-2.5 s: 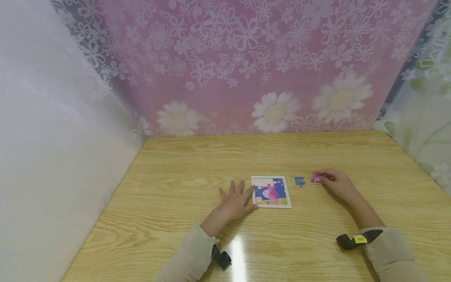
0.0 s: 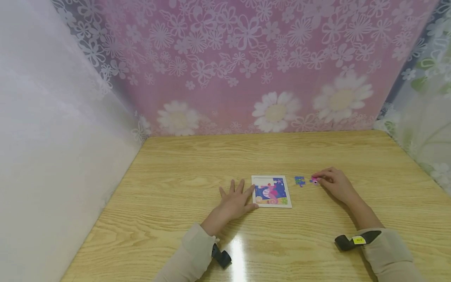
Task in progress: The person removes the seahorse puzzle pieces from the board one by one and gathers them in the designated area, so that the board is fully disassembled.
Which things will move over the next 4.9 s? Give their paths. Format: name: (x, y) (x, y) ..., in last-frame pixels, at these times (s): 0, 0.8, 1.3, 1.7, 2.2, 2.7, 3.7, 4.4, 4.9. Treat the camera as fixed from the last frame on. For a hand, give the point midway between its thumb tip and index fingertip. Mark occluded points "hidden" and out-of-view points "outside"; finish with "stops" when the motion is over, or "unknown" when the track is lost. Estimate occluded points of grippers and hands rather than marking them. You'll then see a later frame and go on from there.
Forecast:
right hand: (319, 177) (319, 177) (319, 177) (321, 174) (300, 175) (281, 180) stops

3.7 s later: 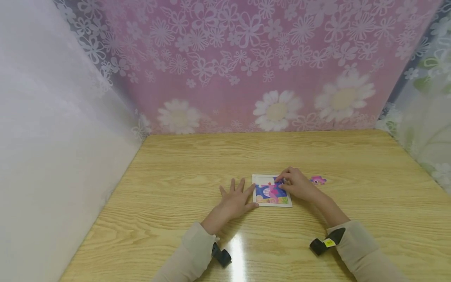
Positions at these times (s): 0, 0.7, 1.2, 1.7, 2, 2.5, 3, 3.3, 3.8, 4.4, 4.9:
dark blue corner puzzle piece: (279, 181) (279, 181) (279, 180) (280, 180) (279, 180) (279, 180) (283, 176) (292, 173) (314, 171) (334, 172) (338, 177)
right hand: (282, 184) (282, 184) (282, 182) (282, 181) (282, 180) (282, 178) (287, 174) (297, 170) (317, 167) (337, 168) (342, 172)

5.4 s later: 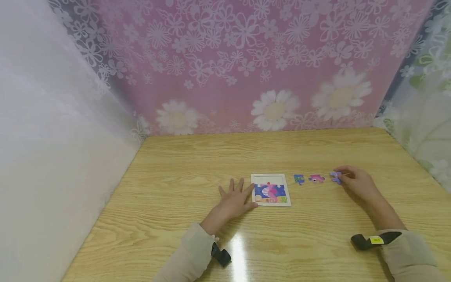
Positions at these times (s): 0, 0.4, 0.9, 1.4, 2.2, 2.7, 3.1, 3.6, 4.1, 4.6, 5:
right hand: (340, 172) (339, 172) (339, 173) (339, 174) (339, 175) (340, 174) (340, 174) (340, 174) (333, 167) (297, 172) (273, 181)

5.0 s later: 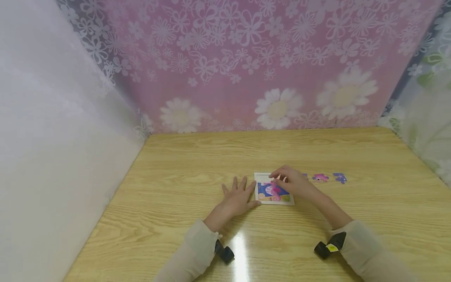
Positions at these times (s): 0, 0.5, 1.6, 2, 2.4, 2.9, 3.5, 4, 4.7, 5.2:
blue puzzle piece with pale fin tab: (263, 189) (263, 189) (264, 189) (264, 188) (263, 187) (264, 188) (264, 188) (263, 188) (264, 186) (270, 179)
right hand: (276, 179) (270, 186) (272, 186) (272, 186) (271, 185) (271, 184) (271, 184) (271, 184) (271, 183) (277, 176)

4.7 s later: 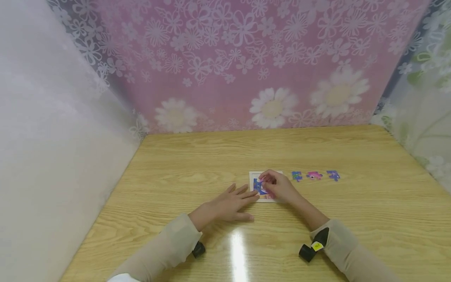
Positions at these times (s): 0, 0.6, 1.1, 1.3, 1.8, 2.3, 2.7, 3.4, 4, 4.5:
blue puzzle piece with pale fin tab: (259, 185) (264, 177) (284, 174) (292, 174) (302, 183) (301, 189) stops
right hand: (266, 182) (271, 174) (290, 170) (299, 170) (309, 180) (307, 184) (306, 185) (307, 187) (306, 187) (297, 180)

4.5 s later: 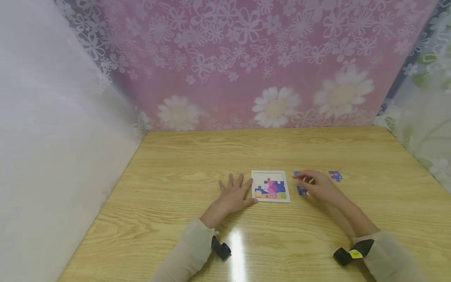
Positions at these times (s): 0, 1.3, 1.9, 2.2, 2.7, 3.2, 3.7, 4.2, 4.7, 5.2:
pink seahorse body puzzle piece: (271, 186) (272, 185) (271, 184) (271, 184) (270, 183) (272, 181) (287, 179) (306, 178) (318, 180) (322, 185)
right hand: (300, 180) (275, 181) (275, 180) (274, 178) (274, 178) (276, 176) (291, 173) (310, 172) (322, 172) (327, 177)

